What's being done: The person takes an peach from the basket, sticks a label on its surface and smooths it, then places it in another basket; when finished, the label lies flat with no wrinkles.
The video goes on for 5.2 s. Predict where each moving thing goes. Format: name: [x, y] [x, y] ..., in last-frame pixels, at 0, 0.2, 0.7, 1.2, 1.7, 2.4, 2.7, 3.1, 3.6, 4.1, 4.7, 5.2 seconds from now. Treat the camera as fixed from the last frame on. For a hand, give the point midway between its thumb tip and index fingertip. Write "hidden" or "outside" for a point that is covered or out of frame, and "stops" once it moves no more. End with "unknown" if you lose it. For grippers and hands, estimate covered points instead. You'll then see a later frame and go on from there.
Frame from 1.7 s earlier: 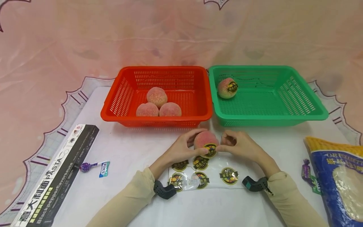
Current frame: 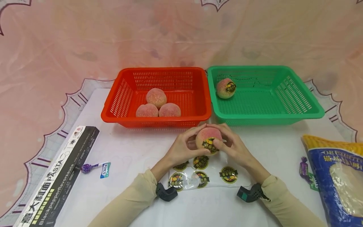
pink peach: [209, 141] [209, 141] [212, 145] [212, 146] [207, 142] [208, 143] [205, 133] [208, 116] [223, 86] [241, 78] [249, 77] [249, 77]
round black and gold label: [210, 145] [210, 147] [213, 151] [213, 153] [206, 149] [210, 152] [207, 141] [209, 122] [229, 86] [249, 76] [257, 75] [258, 77]
left hand: [203, 138] [203, 139] [204, 142] [204, 144] [203, 135] [204, 136] [200, 126] [201, 106] [218, 74] [236, 67] [244, 66] [246, 67]
right hand: [207, 134] [207, 136] [209, 141] [207, 142] [213, 130] [270, 117] [282, 116] [283, 111] stops

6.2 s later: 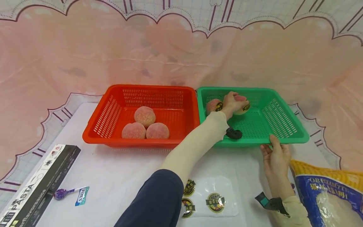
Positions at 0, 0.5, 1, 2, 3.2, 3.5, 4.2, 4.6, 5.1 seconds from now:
left hand: [239, 98] [237, 102] [238, 98] [227, 104] [164, 148] [145, 147] [135, 143] stops
right hand: [267, 134] [268, 135] [268, 135] [267, 137] [237, 138] [221, 129] [193, 115] [174, 105] [157, 98]

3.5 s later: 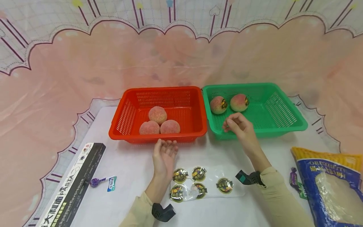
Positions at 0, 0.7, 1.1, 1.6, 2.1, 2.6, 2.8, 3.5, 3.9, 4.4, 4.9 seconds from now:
pink peach: [158, 115] [158, 115] [158, 115] [158, 115] [158, 115] [158, 115] [158, 115] [159, 111] [158, 106] [165, 104] [170, 108]
left hand: [160, 141] [151, 138] [151, 137] [152, 138] [151, 137] [151, 137] [150, 137] [150, 137] [151, 137] stops
right hand: [224, 122] [199, 111] [183, 104] [167, 99] [159, 102] [157, 105] [154, 107] [153, 107] [153, 101] [159, 99] [164, 102]

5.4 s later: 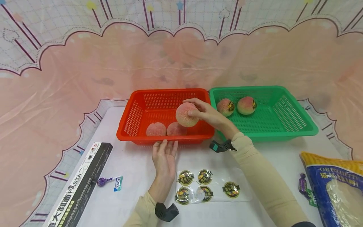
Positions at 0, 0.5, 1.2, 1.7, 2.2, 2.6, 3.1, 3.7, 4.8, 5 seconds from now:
pink peach: [187, 115] [197, 123] [211, 142] [212, 151] [210, 154] [210, 155] stops
round black and gold label: [231, 189] [231, 189] [231, 189] [231, 189] [231, 189] [231, 189] [231, 189] [231, 189] [217, 166] [212, 164]
left hand: [161, 140] [160, 139] [160, 138] [160, 139] [160, 138] [162, 140] [184, 153] [192, 166] [195, 151] [200, 148]
right hand: [182, 108] [194, 115] [209, 136] [211, 146] [208, 148] [208, 148] [222, 159] [228, 187] [217, 165] [211, 162]

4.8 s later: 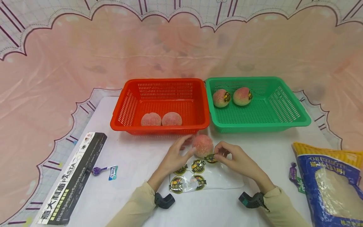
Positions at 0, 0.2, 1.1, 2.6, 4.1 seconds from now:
pink peach: [202, 146] [202, 145] [202, 146] [203, 151] [205, 152]
left hand: [190, 142] [195, 140] [200, 141] [199, 149] [203, 150]
right hand: [211, 157] [206, 153] [207, 146] [203, 148] [202, 151]

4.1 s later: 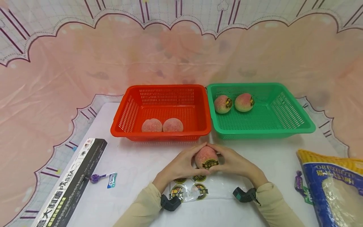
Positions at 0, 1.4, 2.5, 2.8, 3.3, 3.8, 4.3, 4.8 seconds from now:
pink peach: [206, 159] [214, 155] [240, 101] [242, 102] [245, 112] [242, 115] stops
round black and gold label: [210, 165] [218, 162] [247, 102] [248, 103] [250, 113] [248, 115] stops
left hand: [204, 156] [212, 153] [238, 96] [238, 99] [241, 109] [240, 111] [240, 104] [221, 122]
right hand: [204, 157] [273, 128] [272, 127] [271, 126] [271, 125] [271, 125] [271, 126] [268, 129]

